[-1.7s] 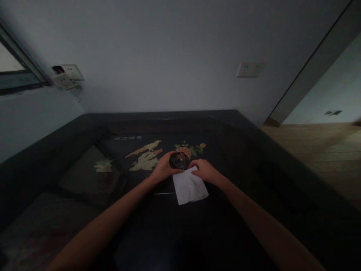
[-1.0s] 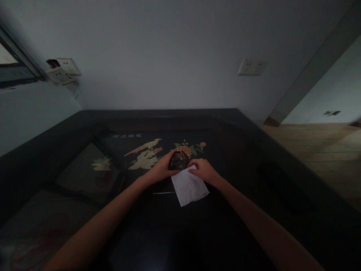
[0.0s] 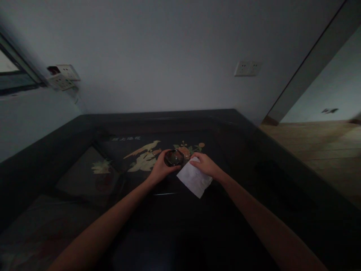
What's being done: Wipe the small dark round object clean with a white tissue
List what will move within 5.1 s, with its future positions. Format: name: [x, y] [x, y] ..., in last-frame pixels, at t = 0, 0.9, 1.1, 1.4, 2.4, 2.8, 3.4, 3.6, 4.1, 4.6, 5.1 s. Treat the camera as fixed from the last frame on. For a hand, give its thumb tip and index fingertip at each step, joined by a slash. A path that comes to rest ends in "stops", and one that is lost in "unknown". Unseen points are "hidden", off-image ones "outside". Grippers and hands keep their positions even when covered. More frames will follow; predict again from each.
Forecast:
small dark round glass ashtray: [174, 158] [170, 167] [170, 166] [171, 167] [175, 169] stops
white paper tissue: [195, 178] [177, 161] [171, 166] [173, 172] [176, 175] [175, 176] [177, 175] [176, 176] [174, 178] [174, 175] [176, 174]
left hand: [180, 166]/[173, 151] [163, 158]/[175, 158] [160, 156]/[176, 159] [165, 159]/[178, 161] [169, 163]/[176, 158] [169, 163]/[176, 158] [170, 165]/[177, 159] [170, 164]/[177, 159] stops
right hand: [191, 162]/[190, 162] [187, 164]/[173, 161] [179, 173]/[168, 169] [175, 181]/[170, 177] [176, 183]/[169, 178] [178, 181]/[173, 179] [178, 185]/[173, 180] [175, 185]/[172, 182] [172, 186]/[171, 184] [172, 185]/[169, 183] [178, 182]/[172, 179]

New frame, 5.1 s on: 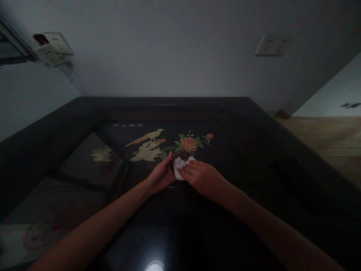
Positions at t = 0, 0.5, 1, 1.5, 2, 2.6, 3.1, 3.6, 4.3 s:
white paper tissue: [183, 167] [182, 169] [185, 165] [178, 173] [185, 165] [178, 172] [183, 164] [178, 173] [179, 168]
left hand: [175, 153]/[186, 154] [175, 154]/[186, 151] [174, 153]/[181, 147] stops

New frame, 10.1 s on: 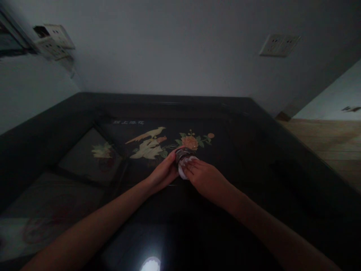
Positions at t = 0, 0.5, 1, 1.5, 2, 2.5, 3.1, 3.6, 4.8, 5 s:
white paper tissue: [186, 166] [183, 173] [186, 166] [181, 172] [186, 166] [182, 173] [186, 165] [182, 174] [182, 171] [179, 175]
right hand: [188, 174]/[180, 167] [184, 170]/[178, 173] [187, 175]/[181, 167] [184, 170]/[178, 174] [188, 174]/[181, 167] [184, 169]/[177, 171] [186, 174]/[181, 165] [185, 170]/[178, 173] [181, 183]/[177, 178] [177, 185]/[173, 177]

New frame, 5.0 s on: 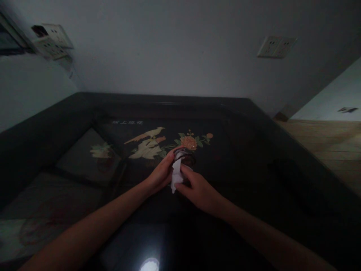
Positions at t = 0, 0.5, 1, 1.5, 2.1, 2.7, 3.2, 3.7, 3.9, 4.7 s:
white paper tissue: [177, 175] [182, 165] [181, 162] [182, 165] stops
right hand: [176, 184]/[172, 176] [185, 175]/[175, 165] [184, 173]/[173, 164] [184, 173]/[175, 164] [181, 175]/[168, 163] [187, 174]/[172, 165] [186, 174]/[172, 166] [183, 176]/[169, 162] [180, 176]/[168, 161] [183, 175]/[168, 159]

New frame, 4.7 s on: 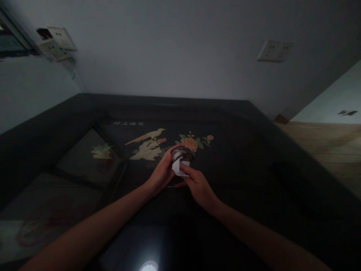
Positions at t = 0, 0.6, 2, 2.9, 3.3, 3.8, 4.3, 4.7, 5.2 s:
white paper tissue: [180, 167] [189, 158] [179, 168] [180, 168] [181, 168] [182, 168] [184, 165] [181, 167] [185, 164]
left hand: [172, 151]/[180, 146] [180, 161]/[184, 151] [172, 151]/[178, 145] [173, 152]/[181, 148] [173, 151]/[181, 148] [174, 152]/[182, 148] [172, 151]/[181, 148] [173, 152]/[181, 148] [180, 161]/[183, 152]
right hand: [183, 177]/[169, 161] [198, 167]/[180, 161] [179, 178]/[170, 163] [183, 177]/[172, 170] [186, 176]/[173, 169] [187, 176]/[175, 170] [189, 174]/[179, 169] [186, 175]/[174, 170] [185, 168]/[177, 169]

